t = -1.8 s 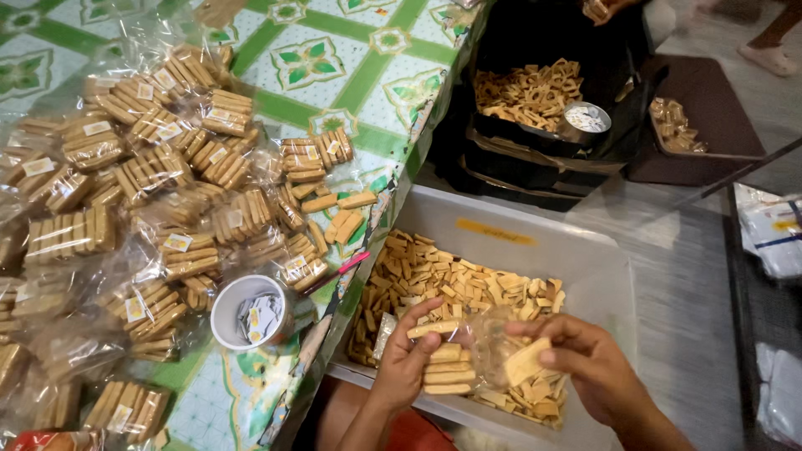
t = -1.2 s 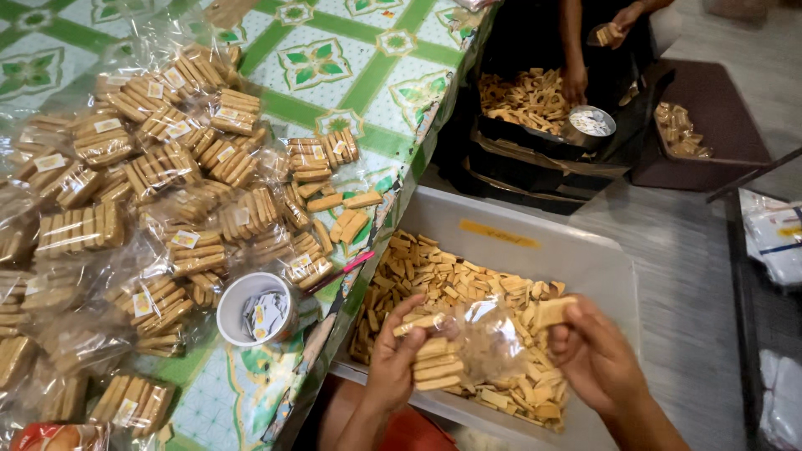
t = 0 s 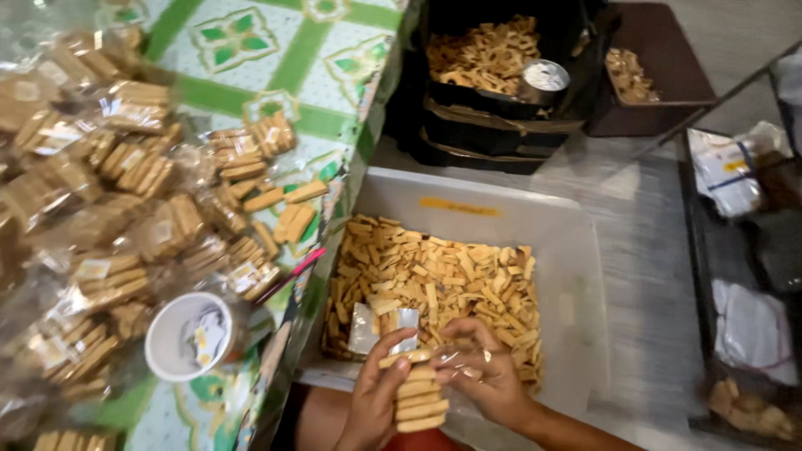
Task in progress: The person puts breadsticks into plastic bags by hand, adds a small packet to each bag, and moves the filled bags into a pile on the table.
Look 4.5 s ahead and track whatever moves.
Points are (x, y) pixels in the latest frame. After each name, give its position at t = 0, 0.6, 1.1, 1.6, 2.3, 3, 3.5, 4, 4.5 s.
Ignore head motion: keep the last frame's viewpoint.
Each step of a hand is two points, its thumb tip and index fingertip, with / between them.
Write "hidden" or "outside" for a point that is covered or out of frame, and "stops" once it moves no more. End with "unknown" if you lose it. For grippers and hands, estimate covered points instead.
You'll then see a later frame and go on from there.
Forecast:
clear plastic bag of breadsticks: (426, 391) (401, 372) (399, 339) (419, 336) (429, 347) (437, 348) (432, 357) (438, 356) (410, 305)
golden breadstick: hidden hidden hidden (503, 307) (413, 339) (408, 336) (409, 343) hidden hidden
left hand: (405, 363)/(411, 334) (390, 332)/(388, 307) (383, 308)/(387, 287) (384, 313)/(391, 282) (396, 323)/(397, 289) (410, 345)/(401, 292) (404, 368)/(417, 306) (410, 363)/(415, 305) (366, 311)/(378, 301)
right hand: (444, 378)/(435, 366) (416, 348)/(410, 345) (498, 266)/(491, 259) (508, 312)/(508, 309) (422, 346)/(422, 334) (441, 348)/(434, 327) (430, 367)/(416, 346) (431, 359)/(420, 341) (391, 280)/(397, 271)

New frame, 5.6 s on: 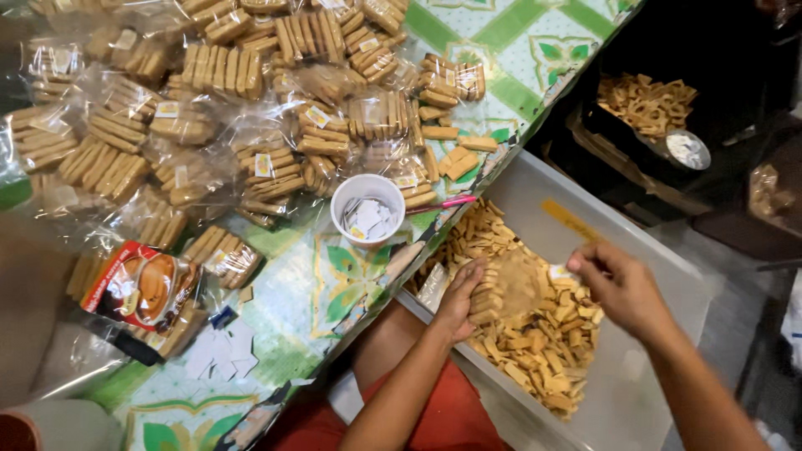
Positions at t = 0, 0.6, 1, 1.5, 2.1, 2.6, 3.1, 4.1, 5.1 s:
clear plastic bag of breadsticks: (496, 293) (493, 303) (499, 293) (353, 105) (320, 10) (320, 10) hidden hidden hidden
clear plastic bag of breadsticks: hidden hidden hidden hidden (464, 308) (500, 285) (494, 257) (447, 248) (450, 247)
small white and yellow packet: (560, 271) (505, 296) hidden hidden hidden hidden hidden hidden hidden
left hand: (477, 268)/(484, 257) (491, 282)/(488, 265) (495, 281)/(484, 259) (478, 280)/(481, 278) (476, 273)/(477, 259) (488, 311)/(491, 311) (502, 286)/(497, 256) (445, 256)/(446, 261) (449, 256)/(452, 259)
right hand: (568, 265)/(567, 267) (505, 302)/(511, 302) (537, 294)/(524, 292) (481, 116)/(449, 109) (462, 325)/(467, 317) (543, 264)/(515, 275) (508, 266)/(508, 265) (559, 283)/(559, 284) (545, 291)/(544, 287)

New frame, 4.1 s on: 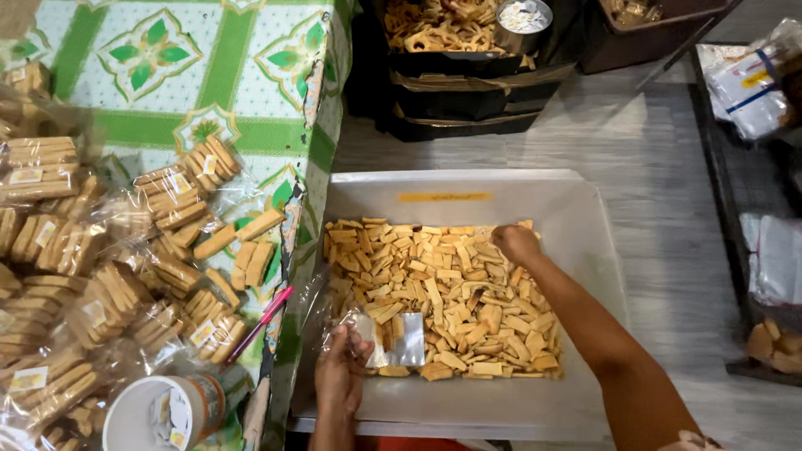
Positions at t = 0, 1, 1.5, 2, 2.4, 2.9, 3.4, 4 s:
left hand: (341, 331)/(348, 331) (341, 332)/(349, 328) (342, 332)/(350, 329) (341, 329)/(353, 320) (347, 331)/(357, 325) (349, 330)/(357, 323) (347, 330)/(354, 326) (351, 330)/(361, 321)
right hand: (491, 242)/(494, 240) (484, 257)/(483, 250) (484, 269)/(491, 260) (441, 378)/(438, 366) (443, 315)/(442, 307) (454, 316)/(437, 309) (459, 332)/(436, 312) (462, 336)/(443, 316)

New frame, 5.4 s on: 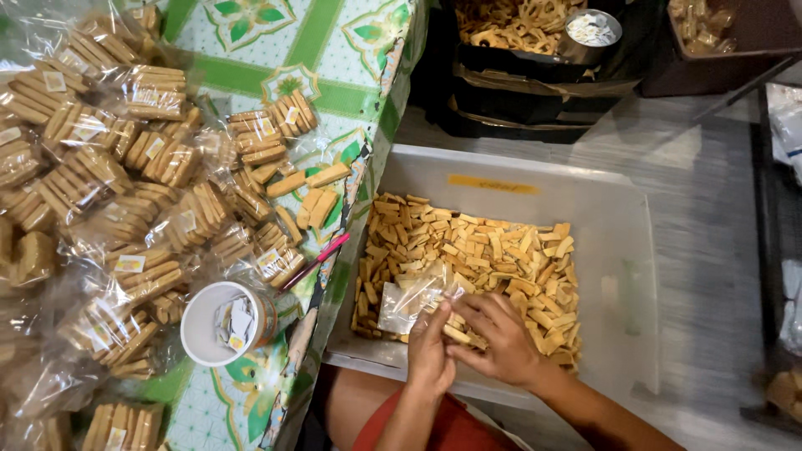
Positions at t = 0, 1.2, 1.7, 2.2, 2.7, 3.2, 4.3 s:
clear plastic bag of breadsticks: (436, 303) (446, 305) (438, 292) (425, 268) (423, 273) stops
small bunch of breadsticks: (454, 326) (430, 306) (416, 289) (410, 269) (406, 274) stops
left hand: (445, 306)/(453, 301) (456, 317)/(463, 295) (424, 276)/(437, 260) (424, 257)/(423, 251) (403, 261)/(414, 254) stops
right hand: (453, 349)/(457, 305) (452, 343)/(449, 297) (442, 303)/(443, 248) (495, 302)/(486, 288) (494, 299)/(489, 288) (479, 293)/(482, 294) (478, 293)/(480, 292)

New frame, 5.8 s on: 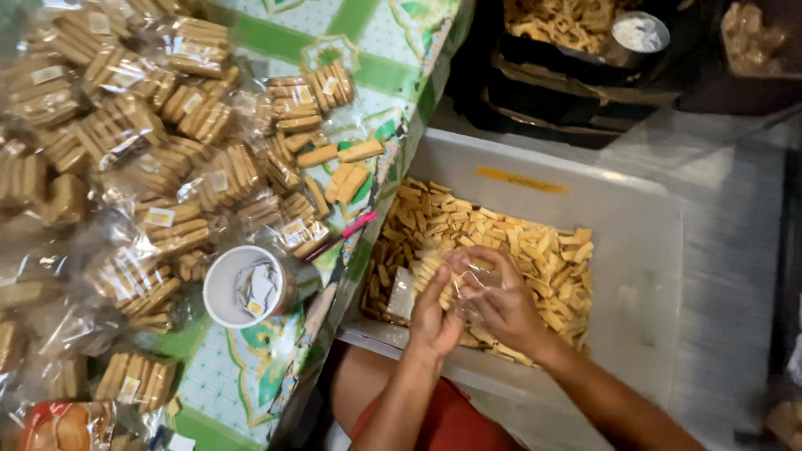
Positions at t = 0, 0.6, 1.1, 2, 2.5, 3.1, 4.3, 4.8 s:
clear plastic bag of breadsticks: (447, 278) (422, 258) (432, 267) (455, 283) (464, 290) (516, 359) (491, 323) (448, 299)
small bunch of breadsticks: (432, 279) (407, 256) (420, 268) hidden hidden hidden hidden hidden
golden breadstick: hidden hidden (494, 281) (454, 262) (464, 269) (506, 334) (483, 285) (423, 270)
left hand: (442, 269)/(456, 254) (408, 249)/(416, 245) (407, 253)/(422, 241) (452, 274)/(458, 261) (462, 285)/(476, 280) (528, 367)/(538, 285) (491, 297)/(498, 245) (431, 277)/(422, 234)
right hand: (469, 293)/(459, 273) (484, 284)/(493, 278) (500, 295)/(508, 279) (473, 276)/(477, 263) (484, 285)/(493, 274) (537, 366)/(546, 359) (511, 343)/(491, 312) (510, 318)/(506, 298)

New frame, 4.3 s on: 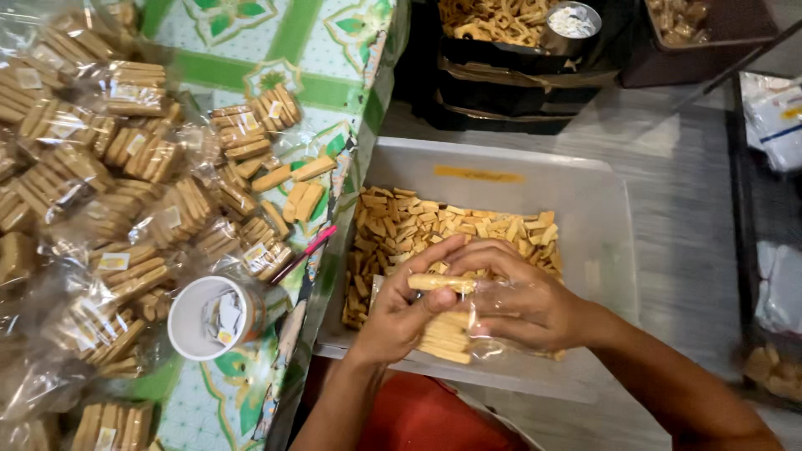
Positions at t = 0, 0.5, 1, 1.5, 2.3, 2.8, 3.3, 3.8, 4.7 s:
clear plastic bag of breadsticks: (454, 318) (420, 301) (424, 308) (438, 321) (432, 337) (417, 365) (381, 355) (387, 362) (360, 374)
golden breadstick: (441, 283) (392, 276) (393, 281) (414, 292) (415, 306) hidden hidden hidden hidden
golden breadstick: hidden hidden (509, 268) (463, 303) (438, 320) hidden hidden hidden hidden
left hand: (451, 293)/(454, 243) (399, 282)/(388, 241) (396, 286)/(396, 250) (418, 296)/(423, 258) (423, 309)/(424, 276) (389, 337)/(388, 303) (354, 327)/(361, 299) (359, 328)/(368, 302) (332, 340)/(348, 310)
right hand: (473, 335)/(450, 308) (494, 310)/(487, 291) (526, 281)/(525, 270) (477, 320)/(485, 300) (454, 325)/(445, 320) (435, 324)/(431, 308) (529, 295)/(527, 282) (521, 292)/(517, 285) (454, 264)/(454, 254)

